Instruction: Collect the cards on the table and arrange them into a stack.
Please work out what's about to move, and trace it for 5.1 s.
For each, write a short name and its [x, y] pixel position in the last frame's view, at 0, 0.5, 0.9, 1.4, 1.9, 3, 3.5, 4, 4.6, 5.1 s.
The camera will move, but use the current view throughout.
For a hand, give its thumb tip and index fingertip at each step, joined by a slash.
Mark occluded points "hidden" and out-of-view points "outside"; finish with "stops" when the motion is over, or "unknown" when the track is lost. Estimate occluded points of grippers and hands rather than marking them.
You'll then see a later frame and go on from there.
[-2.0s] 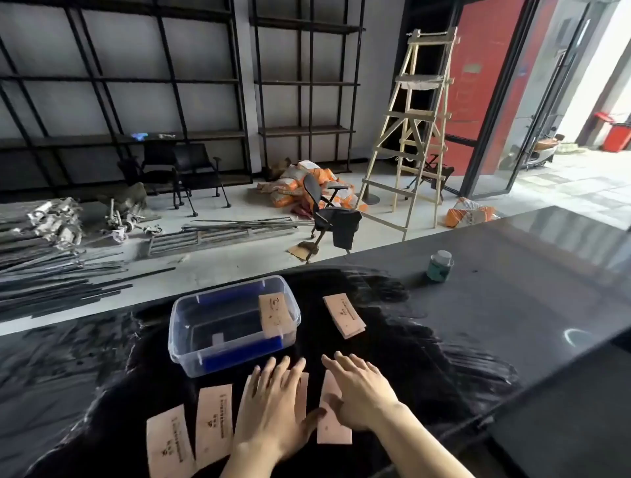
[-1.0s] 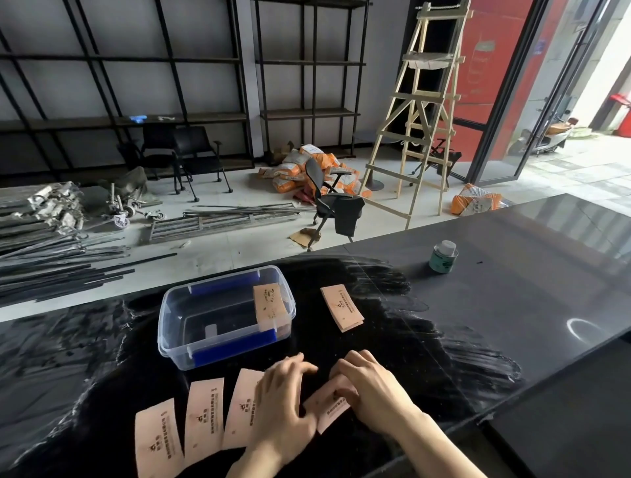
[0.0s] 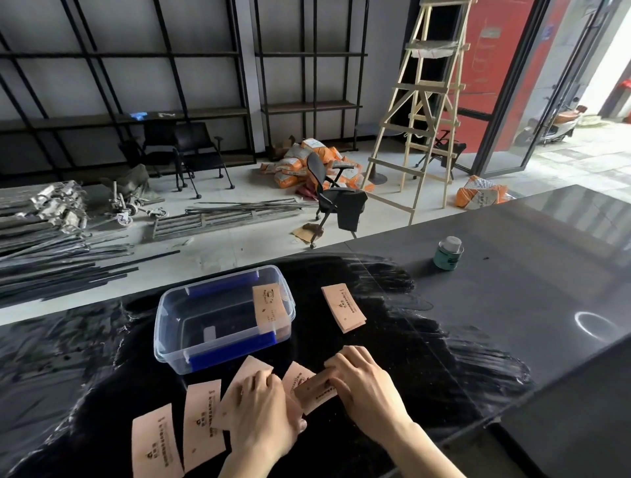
pink paper card: [239, 392] [239, 392] [249, 378] hidden hidden hidden hidden hidden hidden hidden
pink paper card: [203, 423] [203, 423] [203, 423] [203, 423] [206, 399] hidden hidden hidden hidden hidden
pink paper card: [156, 443] [156, 443] [156, 443] [156, 443] [156, 443] [150, 426] hidden hidden hidden hidden
stack of pink cards: hidden [313, 382] [294, 383] [271, 386] [258, 391] [232, 401] [226, 402] [243, 391] [336, 318] [341, 303]
left hand: [309, 416]/[281, 371] [299, 385]/[328, 370] [261, 393]/[244, 360] [247, 392]/[265, 356] [214, 397]/[201, 370] [176, 421]/[136, 416] [206, 393]/[210, 372] [234, 395]/[239, 373] [330, 318]/[319, 319] [337, 295]/[318, 305]
right hand: [330, 378]/[326, 363] [323, 388]/[317, 344] [318, 391]/[307, 363] [296, 388]/[287, 344] [286, 395]/[273, 362] [258, 400]/[248, 369] [247, 403]/[236, 364] [256, 393]/[247, 352] [342, 320]/[343, 309] [349, 300]/[353, 289]

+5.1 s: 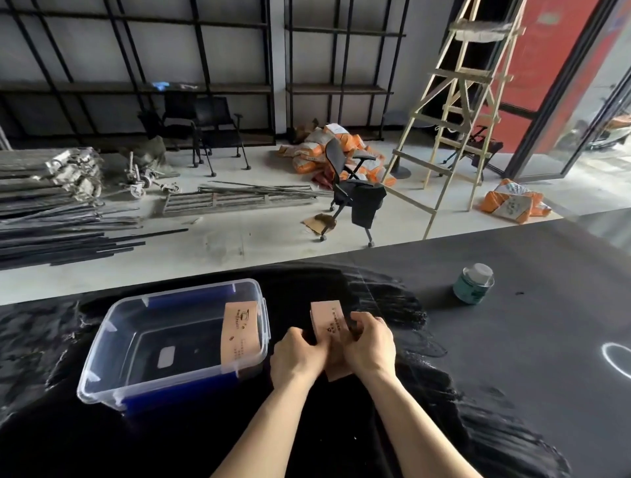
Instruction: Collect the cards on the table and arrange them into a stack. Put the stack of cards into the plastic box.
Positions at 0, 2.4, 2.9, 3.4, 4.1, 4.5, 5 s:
stack of pink cards: [331, 335] hidden hidden hidden [161, 456] [162, 459] [161, 464]

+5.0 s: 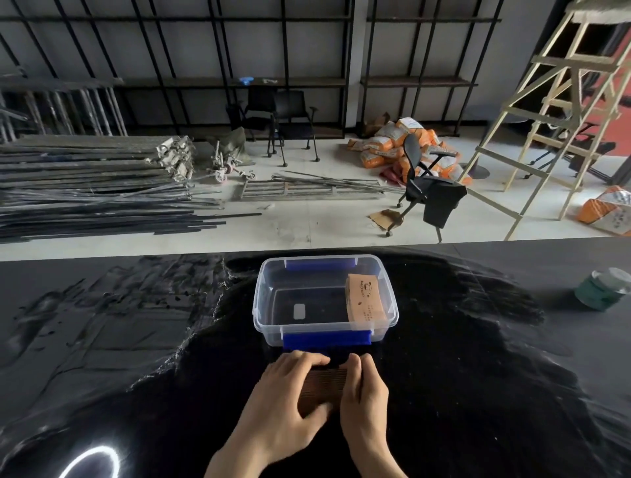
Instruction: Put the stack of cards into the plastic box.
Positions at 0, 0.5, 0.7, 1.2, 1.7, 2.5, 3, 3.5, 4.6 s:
stack of pink cards: [322, 388] [330, 349] [329, 349] [301, 331] [297, 309] [326, 319] [333, 330] stops
clear plastic box with blue latches: [325, 300] [325, 300] [325, 300] [326, 299] [326, 322] [322, 326] stops
left hand: [332, 403]/[333, 361] [333, 381]/[319, 351] [342, 373]/[323, 347] [306, 335]/[302, 326] [299, 306]/[296, 301] [334, 319]/[316, 320] [343, 331]/[310, 321] [345, 330]/[327, 317] [342, 313]/[311, 299]
right hand: [353, 358]/[343, 376] [333, 371]/[342, 341] [335, 359]/[341, 332] [333, 342]/[336, 312] [318, 414]/[325, 365] [415, 345]/[427, 315] stops

